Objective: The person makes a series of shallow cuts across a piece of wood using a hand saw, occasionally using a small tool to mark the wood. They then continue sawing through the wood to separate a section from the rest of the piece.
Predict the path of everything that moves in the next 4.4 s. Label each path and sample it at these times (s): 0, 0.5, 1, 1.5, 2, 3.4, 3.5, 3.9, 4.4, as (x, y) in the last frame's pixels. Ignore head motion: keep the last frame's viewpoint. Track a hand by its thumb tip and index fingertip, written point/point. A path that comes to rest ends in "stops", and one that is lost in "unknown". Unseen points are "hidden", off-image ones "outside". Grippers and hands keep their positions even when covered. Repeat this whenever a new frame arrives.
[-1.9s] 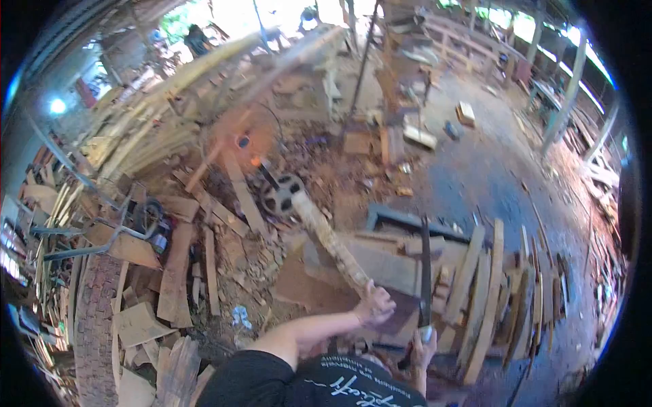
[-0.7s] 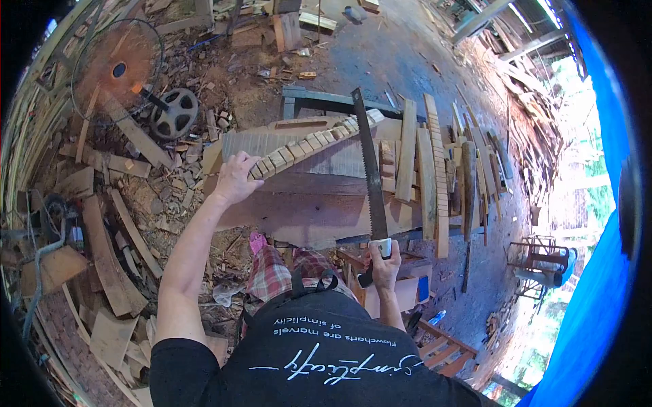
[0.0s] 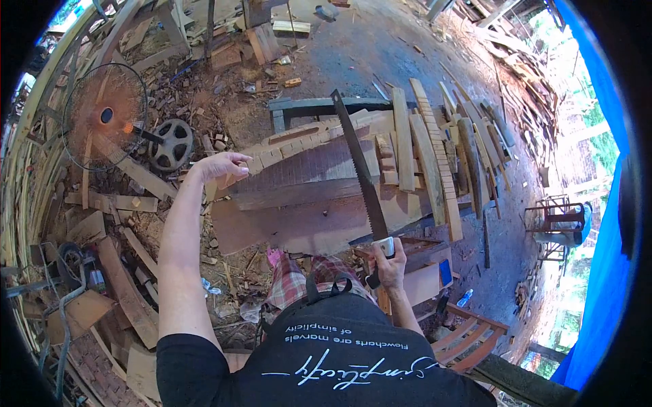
notched wooden piece: (290, 146) (320, 154) stops
hand saw: (366, 183) (340, 180) (323, 185) (319, 178) (317, 180) (311, 163) (321, 182) (314, 164) (322, 182)
left hand: (246, 174)/(252, 161) (273, 181)/(276, 159) (295, 154)/(287, 151) (292, 148)/(283, 145) (288, 150)/(278, 149) stops
right hand: (375, 245)/(380, 248) (354, 240)/(360, 244) (333, 240)/(342, 243) (334, 232)/(343, 232) (328, 220)/(337, 216) (324, 211)/(335, 209) (337, 237)/(349, 236) (331, 219)/(341, 219) (343, 243)/(351, 240)

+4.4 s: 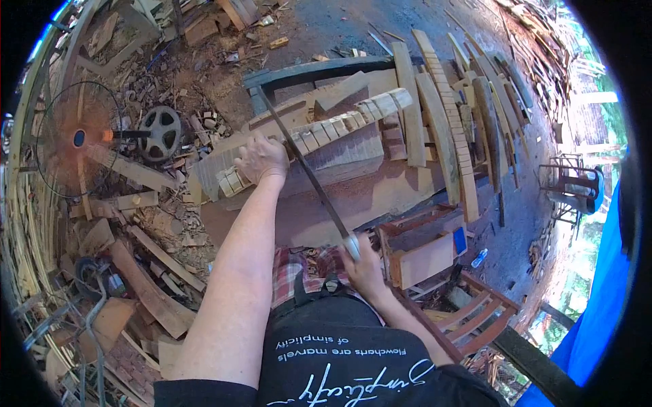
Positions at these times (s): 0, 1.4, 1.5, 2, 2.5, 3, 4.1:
hand saw: (313, 178) (313, 176) (317, 184) (318, 184) (309, 174) (304, 164) (296, 152)
right hand: (342, 251)/(351, 245) (343, 246)/(355, 240) (348, 256)/(359, 247) (352, 256)/(361, 249) (338, 233)/(347, 223) (330, 220)/(340, 212) (321, 207)/(331, 201)

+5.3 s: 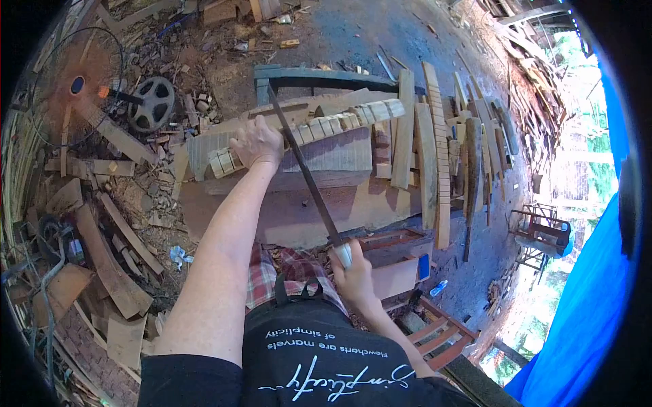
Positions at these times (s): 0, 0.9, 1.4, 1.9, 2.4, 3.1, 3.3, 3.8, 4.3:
notched wooden piece: (307, 133) (306, 132) (306, 133) (304, 125) (294, 145) (296, 147) (301, 144) (306, 140) (291, 135)
hand saw: (312, 185) (314, 186) (310, 178) (298, 134) (369, 185) (364, 191) (370, 192) (361, 191) (299, 188)
left hand: (265, 129)/(261, 125) (265, 127)/(260, 124) (267, 125)/(262, 121) (270, 123)/(264, 118) (242, 143)/(238, 143) (261, 175)/(251, 149) (260, 178)/(254, 156) (258, 151)/(248, 148) (246, 135)/(239, 138)
right hand: (333, 254)/(343, 247) (339, 264)/(348, 256) (331, 253)/(340, 246) (321, 207)/(334, 202) (368, 252)/(374, 256) (368, 252)/(373, 256) (372, 254)/(378, 257) (371, 255)/(377, 254) (328, 250)/(339, 245)

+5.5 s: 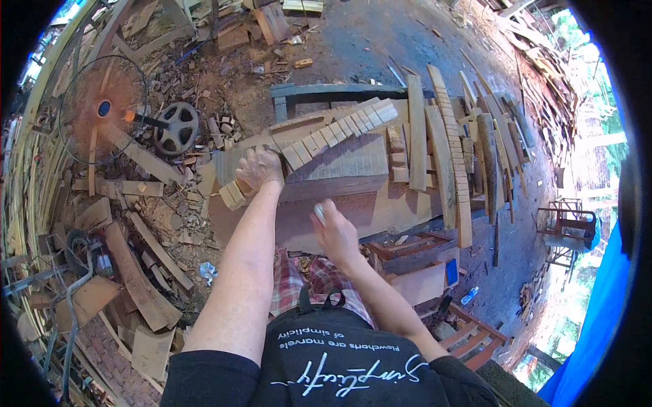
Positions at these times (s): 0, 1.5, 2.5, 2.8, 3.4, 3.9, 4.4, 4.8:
hand saw: (295, 178) (315, 204) (310, 191) (297, 177) (315, 198) (306, 188) (317, 202) (318, 208)
right hand: (314, 216)/(325, 212) (337, 261)/(344, 252) (343, 259)/(354, 256) (332, 240)/(341, 235) (343, 259)/(354, 253) (337, 251)/(347, 244) (344, 262)/(354, 256) (345, 265)/(353, 257)

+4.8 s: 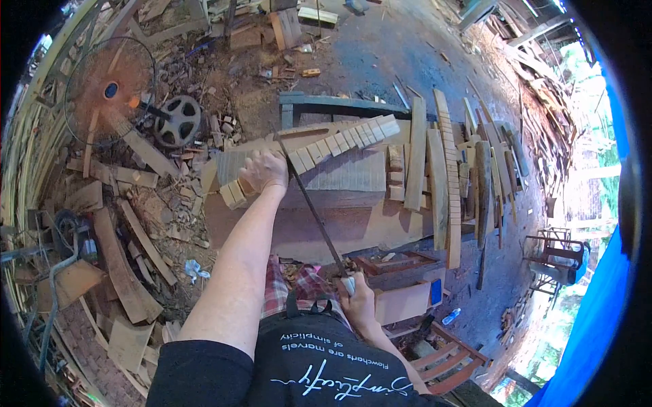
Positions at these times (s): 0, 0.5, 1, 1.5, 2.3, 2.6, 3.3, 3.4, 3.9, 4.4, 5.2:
hand saw: (317, 218) (318, 214) (319, 213) (317, 211) (314, 202) (297, 172) (318, 214) (316, 208) (313, 199) (306, 188) (314, 202)
right hand: (337, 276)/(346, 269) (339, 274)/(348, 265) (343, 275)/(352, 267) (338, 268)/(349, 262) (333, 249)/(341, 241) (312, 214)/(319, 205) (342, 272)/(350, 261) (337, 262)/(345, 252) (331, 244)/(339, 233) (322, 235)/(331, 224) (336, 252)/(345, 248)

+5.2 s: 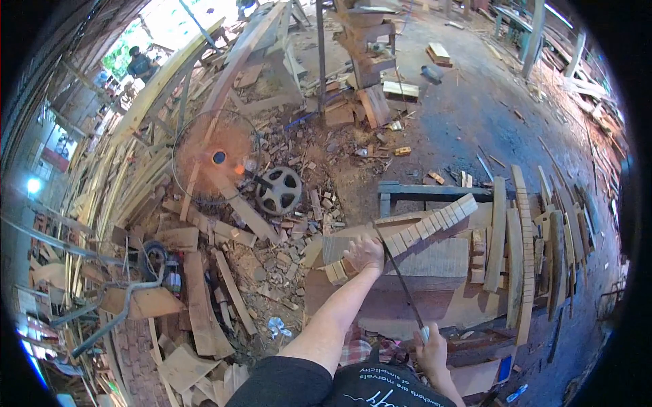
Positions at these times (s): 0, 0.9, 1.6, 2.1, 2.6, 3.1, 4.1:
notched wooden piece: (404, 239) (405, 238) (404, 239) (408, 255) (410, 254) (408, 251) (409, 246)
hand saw: (404, 287) (396, 268) (388, 249) (391, 252) (388, 242) (390, 240) (394, 260)
right hand: (416, 330)/(424, 327) (411, 324)/(422, 320) (402, 296)/(411, 290) (392, 301)/(401, 299) (392, 297)/(401, 294) (395, 295)/(405, 291) (397, 296)/(406, 296)

